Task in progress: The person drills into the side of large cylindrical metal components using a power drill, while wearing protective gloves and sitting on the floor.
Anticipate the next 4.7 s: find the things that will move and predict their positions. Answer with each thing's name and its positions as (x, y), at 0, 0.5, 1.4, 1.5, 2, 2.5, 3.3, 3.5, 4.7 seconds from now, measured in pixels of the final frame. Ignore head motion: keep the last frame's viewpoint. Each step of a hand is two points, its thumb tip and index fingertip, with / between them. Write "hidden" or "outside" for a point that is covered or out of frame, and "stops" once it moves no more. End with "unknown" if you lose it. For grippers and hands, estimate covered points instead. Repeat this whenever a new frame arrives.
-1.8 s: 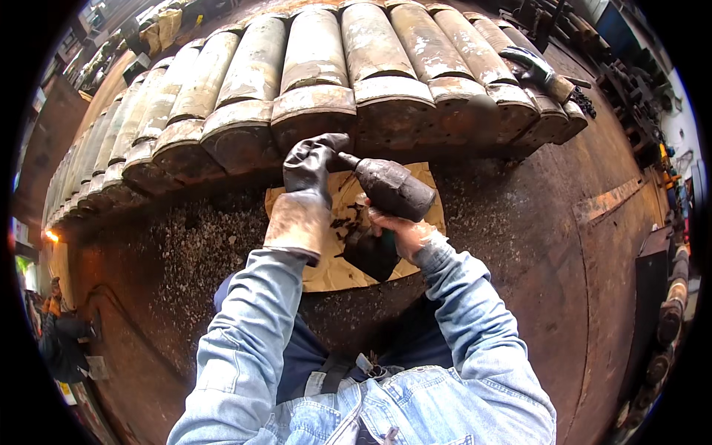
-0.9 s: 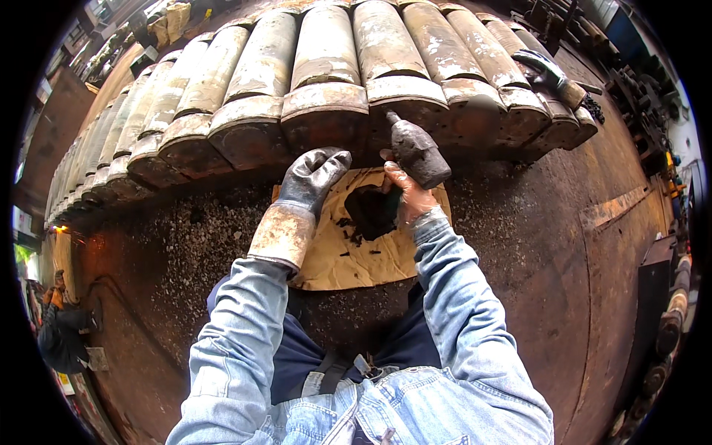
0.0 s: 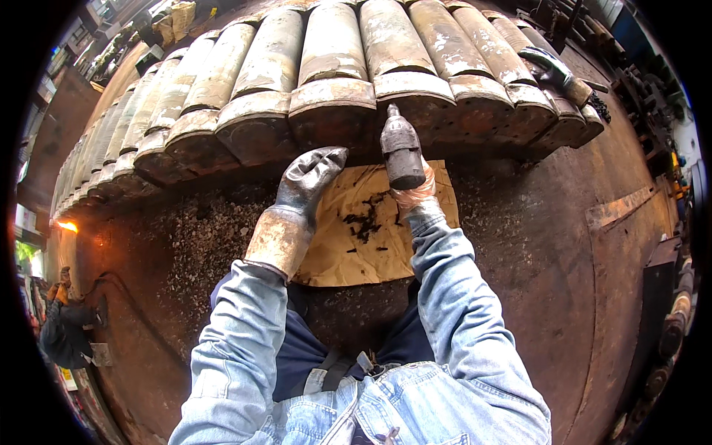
black cordless power drill: (402, 151) (414, 149) (416, 200) (433, 194) (522, 202) (520, 210) (490, 207) (459, 213) (391, 239)
left hand: (333, 162)/(338, 151) (343, 179)/(349, 148) (364, 146)/(393, 162) (363, 149)/(390, 167) (363, 215)/(354, 203) (365, 237)/(357, 229) (365, 212)/(367, 209) (376, 179)/(386, 175) (353, 201)/(369, 203)
right hand: (384, 160)/(392, 149) (397, 144)/(402, 131) (392, 218)/(394, 190) (408, 218)/(409, 184) (494, 211)/(486, 192) (493, 224)/(490, 206) (460, 226)/(467, 201) (436, 240)/(445, 204) (411, 226)/(384, 208)

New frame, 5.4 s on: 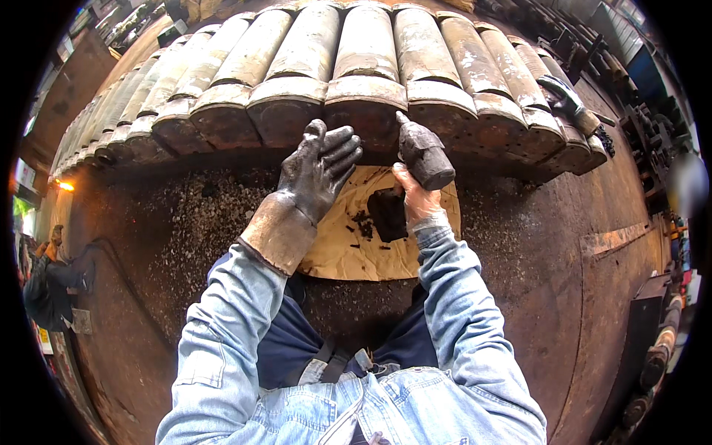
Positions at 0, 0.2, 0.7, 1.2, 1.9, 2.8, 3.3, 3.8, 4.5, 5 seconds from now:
black cordless power drill: (423, 157) (411, 159) (399, 160) (402, 158) (414, 188) (419, 195) (417, 194) (425, 182) (410, 177) (397, 177)
left hand: (312, 124)/(344, 131) (301, 120)/(339, 129) (306, 124)/(334, 117) (334, 126)/(342, 123) (374, 130)/(390, 148) (379, 139)/(387, 140) (379, 142)/(389, 138) (366, 150)/(363, 151) (360, 137)/(357, 145) (355, 136)/(355, 144)
right hand: (397, 165)/(401, 166) (386, 166)/(402, 144) (387, 166)/(394, 150) (401, 164)/(402, 152) (393, 208)/(393, 195) (392, 223)/(392, 203) (395, 217)/(394, 208) (400, 199)/(404, 190) (388, 188)/(390, 192) (389, 181)/(394, 175)

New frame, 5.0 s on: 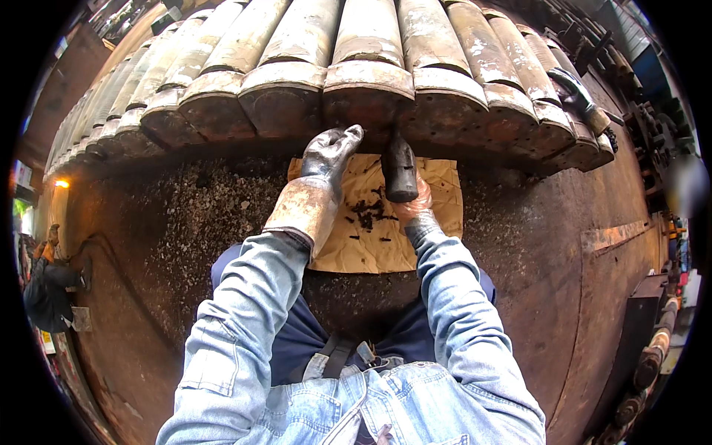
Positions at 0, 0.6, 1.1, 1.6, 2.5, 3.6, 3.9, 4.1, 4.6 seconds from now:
black cordless power drill: (399, 169) (417, 172) (419, 188) (430, 199) (437, 197) (402, 177) (397, 168) (390, 172) (375, 175)
left hand: (356, 127)/(356, 134) (367, 132)/(362, 136) (379, 129)/(392, 144) (391, 153)/(407, 143) (376, 149)/(381, 145) (242, 117)/(288, 106) (233, 127)/(278, 108) (224, 132)/(268, 111) (231, 140)/(269, 118)
right hand: (391, 174)/(397, 167) (398, 185)/(405, 173) (397, 205)/(401, 195) (403, 221)/(404, 204) (408, 221)/(407, 200) (381, 204)/(385, 201) (375, 192)/(376, 186) (367, 192)/(369, 183) (373, 173)/(371, 172)

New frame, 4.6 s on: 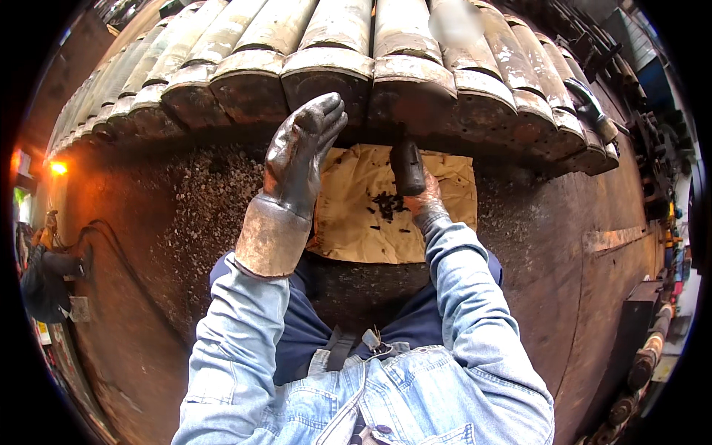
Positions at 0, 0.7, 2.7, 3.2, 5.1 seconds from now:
black cordless power drill: (407, 167) (399, 169) (404, 169) (412, 168) (440, 188)
left hand: (299, 116)/(325, 100) (328, 120)/(342, 105) (354, 127)/(355, 121) (363, 121)/(361, 133) (404, 134)/(414, 124)
right hand: (406, 164)/(402, 163) (410, 161)/(399, 162) (408, 179)/(420, 166) (403, 182)/(409, 168) (416, 217)/(415, 197)

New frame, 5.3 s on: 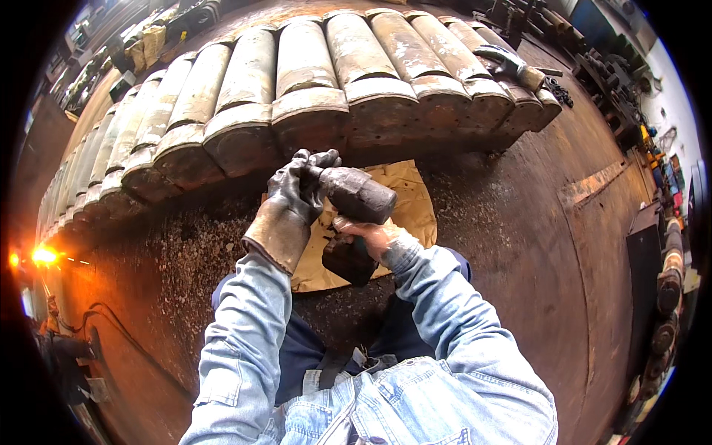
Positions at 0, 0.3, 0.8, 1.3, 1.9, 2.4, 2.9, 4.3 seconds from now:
black cordless power drill: (356, 197) (350, 197) (348, 195) (346, 181) (323, 175) (307, 187) (308, 186) (338, 200)
left hand: (308, 158)/(321, 149) (298, 157)/(302, 150) (297, 157)/(311, 150) (302, 176)/(293, 175) (245, 167)/(249, 162) (240, 172)/(244, 162) (232, 181)/(244, 169) (290, 152)/(319, 162)
right hand: (338, 226)/(335, 213) (332, 225)/(332, 213) (331, 228)/(326, 214) (327, 205)/(328, 202) (306, 199)/(308, 198) (318, 177)/(309, 178) (320, 174)/(309, 178) (322, 229)/(314, 194)

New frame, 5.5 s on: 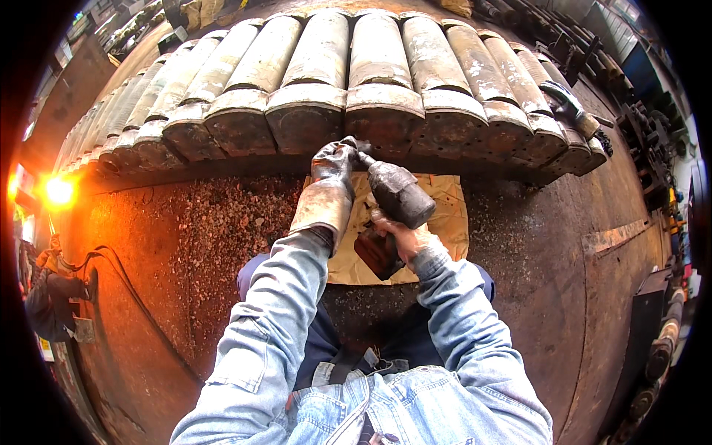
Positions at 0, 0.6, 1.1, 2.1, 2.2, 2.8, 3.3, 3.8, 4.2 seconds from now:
black cordless power drill: (398, 196) (395, 159) (382, 159) (364, 160) (364, 159) (367, 159) (381, 169) (396, 199) (418, 210)
left hand: (360, 150)/(363, 151) (330, 138)/(333, 135) (313, 140)/(317, 135) (305, 153)/(306, 144) (304, 148)/(308, 143) (307, 147)/(310, 139) (322, 135)/(329, 143) (355, 136)/(382, 149) (378, 152)/(395, 151)
right hand: (379, 217)/(382, 208) (367, 174)/(371, 161) (354, 172)/(357, 164) (357, 171)/(368, 156) (359, 169)/(367, 157) (362, 169)/(368, 158) (359, 187)/(369, 166) (370, 223)/(372, 182) (391, 235)/(396, 198)

